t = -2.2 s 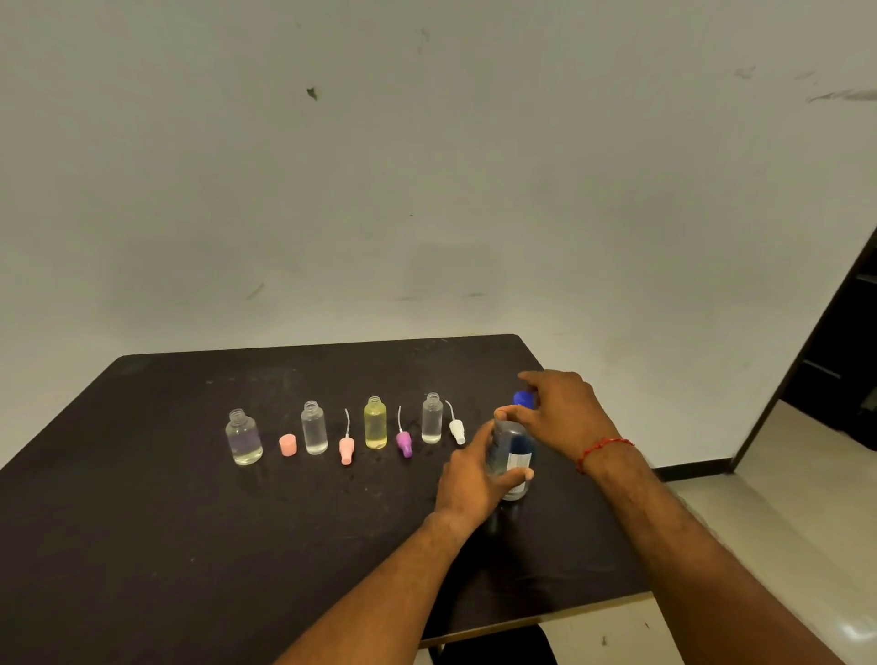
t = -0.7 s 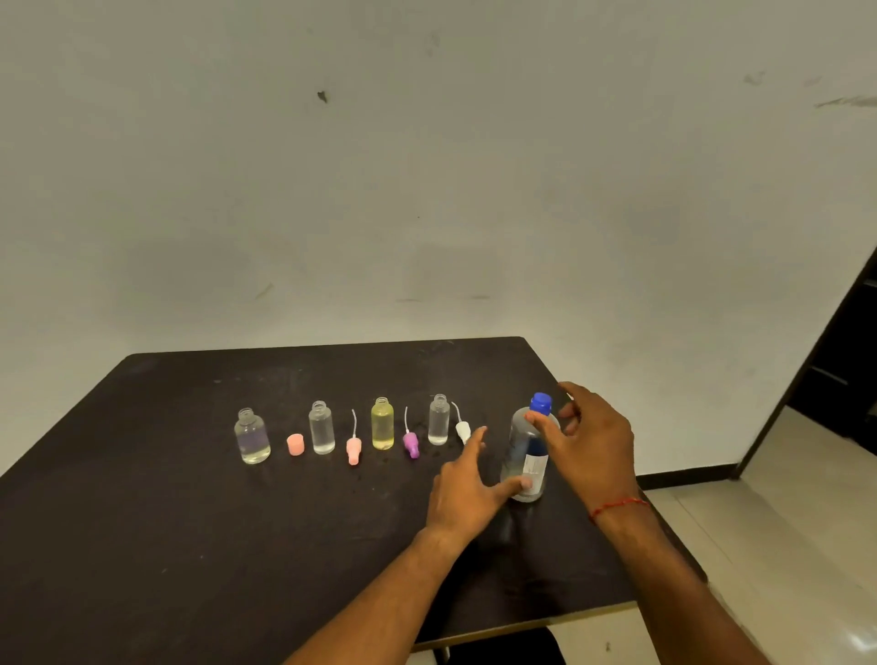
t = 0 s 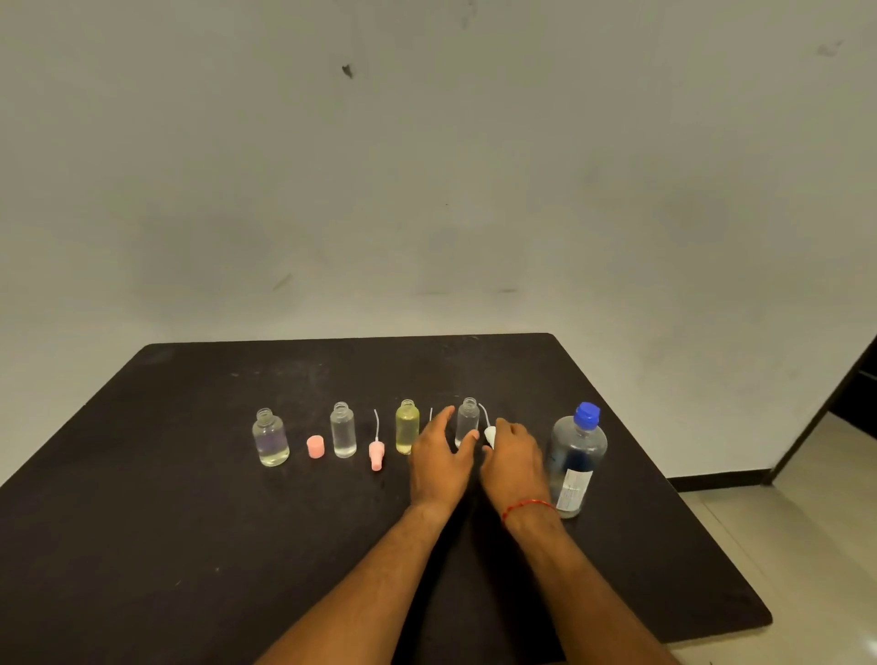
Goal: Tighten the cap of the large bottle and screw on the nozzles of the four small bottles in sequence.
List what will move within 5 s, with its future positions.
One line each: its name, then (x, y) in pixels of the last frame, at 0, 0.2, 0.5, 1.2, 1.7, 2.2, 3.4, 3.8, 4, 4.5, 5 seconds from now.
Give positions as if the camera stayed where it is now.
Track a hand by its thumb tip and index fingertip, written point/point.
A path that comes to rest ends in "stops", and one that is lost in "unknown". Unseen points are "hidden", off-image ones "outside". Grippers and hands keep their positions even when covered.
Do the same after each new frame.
small slim clear bottle: (467, 421) (467, 421) (468, 417) (459, 399) (469, 405) (472, 414) (471, 414) stops
white spray nozzle: (489, 433) (488, 426) (487, 427) (523, 345) (496, 371) (482, 384) stops
left hand: (474, 430)/(454, 406) (482, 421)/(455, 397) (482, 418)/(472, 407) (475, 397)/(466, 386) (490, 404)/(477, 388) (493, 412)/(481, 395) (491, 410)/(480, 387) (487, 410)/(479, 385) (486, 410)/(481, 398) stops
right hand: (486, 442)/(492, 425) (482, 440)/(488, 433) (487, 427)/(490, 432) (522, 352)/(514, 338) (496, 386)/(483, 366) (482, 402)/(470, 389) (473, 394)/(472, 354) (471, 395)/(463, 369) (459, 391)/(482, 381) (472, 398)/(471, 377) (470, 395)/(468, 376)

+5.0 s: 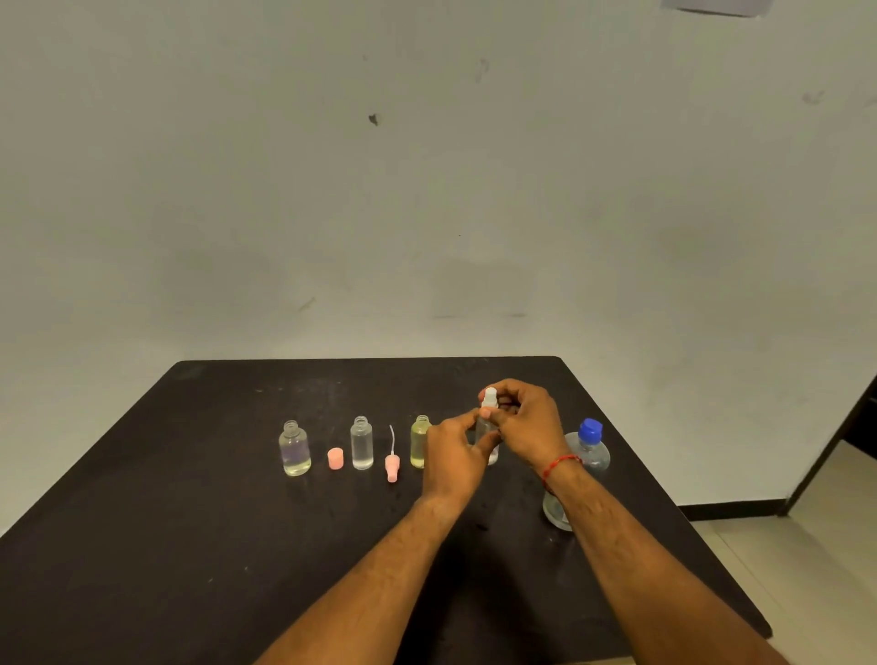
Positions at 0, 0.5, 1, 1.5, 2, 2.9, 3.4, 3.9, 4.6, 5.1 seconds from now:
small slim clear bottle: (486, 432) (486, 429) (488, 430) (488, 441) (476, 450) stops
purple spray nozzle: hidden hidden hidden (445, 455) (445, 455) (453, 443) (473, 387) (443, 403) stops
left hand: (500, 429)/(497, 415) (500, 423)/(498, 419) (500, 435)/(481, 406) (469, 440)/(452, 421) (437, 446)/(434, 443) (433, 443)/(423, 430) (437, 437)/(428, 421) (447, 435)/(438, 414) (450, 431)/(438, 414) (454, 431)/(443, 423)
right hand: (482, 411)/(481, 393) (487, 413)/(481, 389) (487, 410)/(494, 394) (490, 419)/(496, 409) (483, 416)/(495, 397) (450, 446)/(452, 445) (466, 386)/(469, 380) (441, 415)/(434, 402) (429, 406)/(438, 376) (425, 411)/(447, 376)

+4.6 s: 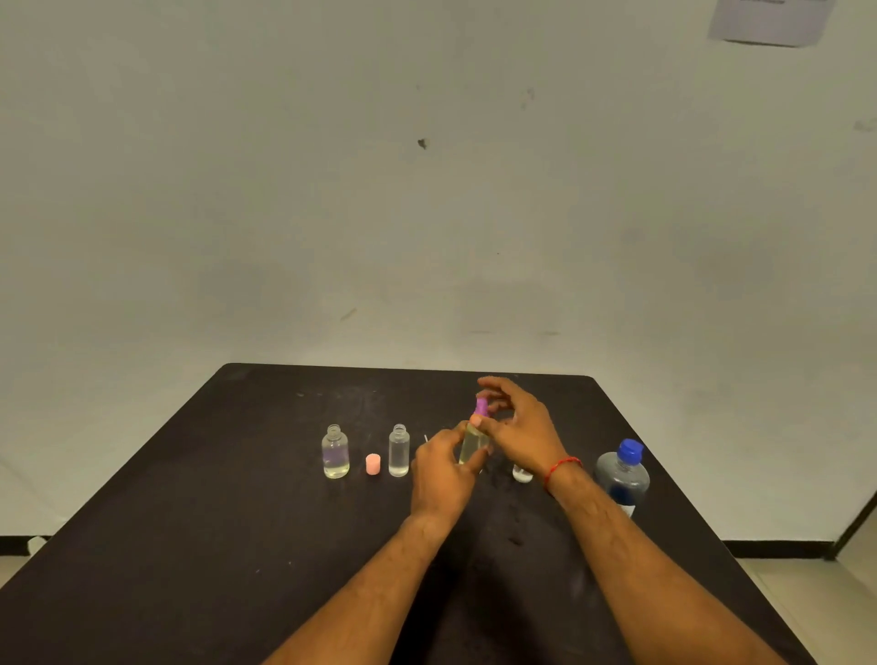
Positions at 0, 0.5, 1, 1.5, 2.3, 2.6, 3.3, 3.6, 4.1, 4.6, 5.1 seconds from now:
small bottle of yellow liquid: (473, 443) (477, 448) (474, 449) (476, 453) (472, 452) (469, 450) (462, 469) stops
purple spray nozzle: (481, 409) (485, 410) (479, 418) (482, 420) (476, 418) (474, 423) (473, 425) (473, 425) (473, 425) (473, 425) hidden
pink spray nozzle: (428, 476) (428, 476) (428, 476) (428, 476) (428, 476) (428, 476) (428, 476) (428, 476) (425, 473) (444, 443) (454, 408)
left hand: (488, 444)/(476, 426) (492, 444)/(481, 435) (490, 449)/(482, 433) (494, 456)/(485, 435) (485, 452)/(478, 448) (483, 457)/(479, 447) (469, 457)/(452, 428) (414, 453)/(421, 454) (411, 459)/(391, 439) (411, 450)/(402, 433) (416, 448)/(406, 422)
right hand: (470, 417)/(478, 389) (466, 422)/(487, 389) (471, 429)/(475, 385) (474, 432)/(480, 395) (467, 431)/(477, 411) (473, 435)/(474, 417) (475, 438)/(484, 415) (460, 443)/(463, 435) (412, 477)/(425, 467) (439, 441)/(441, 437) (449, 411)/(441, 401)

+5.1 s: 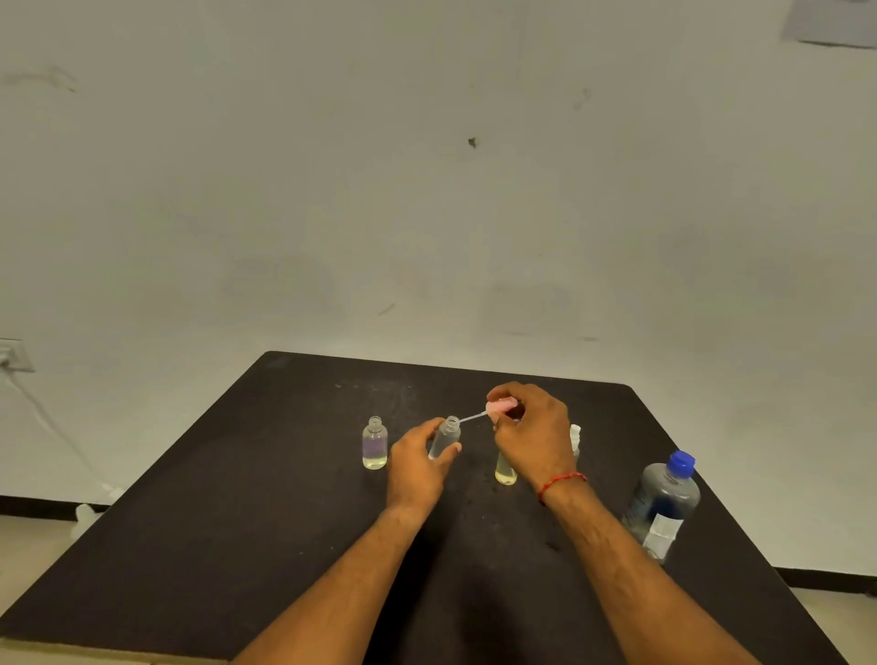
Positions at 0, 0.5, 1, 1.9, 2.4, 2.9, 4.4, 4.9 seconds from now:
small slim clear bottle: (445, 437) (462, 446) (457, 446) (454, 443) (451, 444) (456, 445) (456, 447) (448, 449)
pink spray nozzle: (500, 407) (473, 417) (469, 417) (465, 411) (460, 414) (463, 415) (462, 422) (454, 427)
left hand: (458, 445)/(448, 418) (478, 449)/(465, 422) (473, 446)/(461, 419) (469, 439)/(461, 419) (465, 440)/(458, 417) (467, 444)/(456, 415) (468, 447)/(469, 436) (459, 452)/(461, 436)
right hand: (495, 410)/(488, 399) (473, 421)/(468, 413) (467, 423)/(464, 412) (452, 416)/(462, 392) (451, 422)/(462, 384) (456, 422)/(459, 382) (459, 430)/(459, 412) (451, 435)/(448, 424)

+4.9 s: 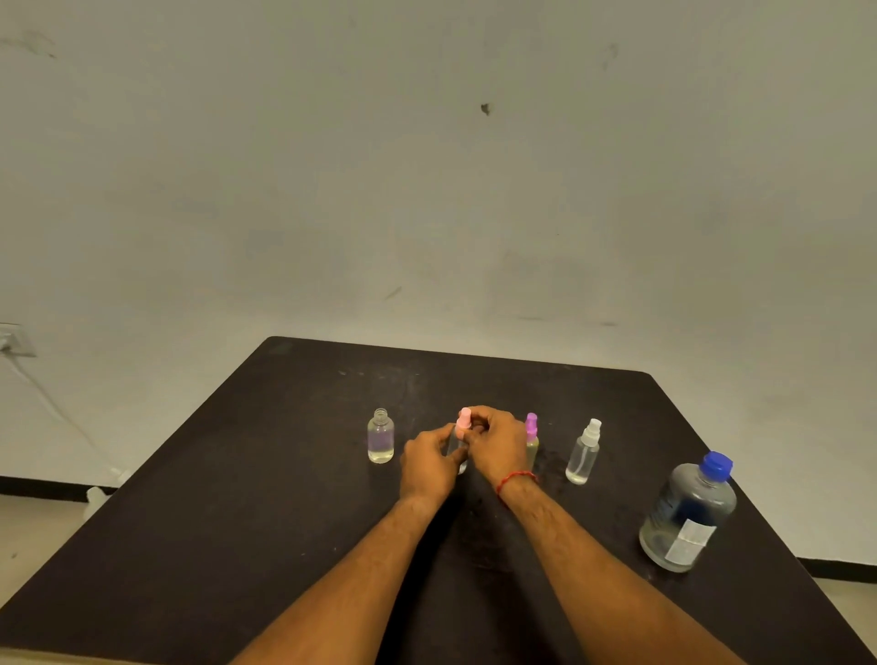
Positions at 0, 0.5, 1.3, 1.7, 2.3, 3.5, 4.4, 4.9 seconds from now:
pink screw cap: hidden hidden hidden (407, 441) (383, 403) (375, 413) stops
left hand: (469, 447)/(471, 431) (417, 437)/(418, 428) (394, 448)/(370, 417) (393, 448)/(383, 416) (392, 438)/(376, 408) (387, 445)/(371, 414) (386, 444)/(379, 425) (394, 444)/(385, 414)
right hand: (461, 429)/(457, 418) (463, 428)/(472, 405) (410, 461)/(406, 441) (405, 444)/(406, 424) (380, 409)/(382, 394) (377, 420)/(368, 393) (374, 418)/(369, 406) (382, 417)/(374, 407)

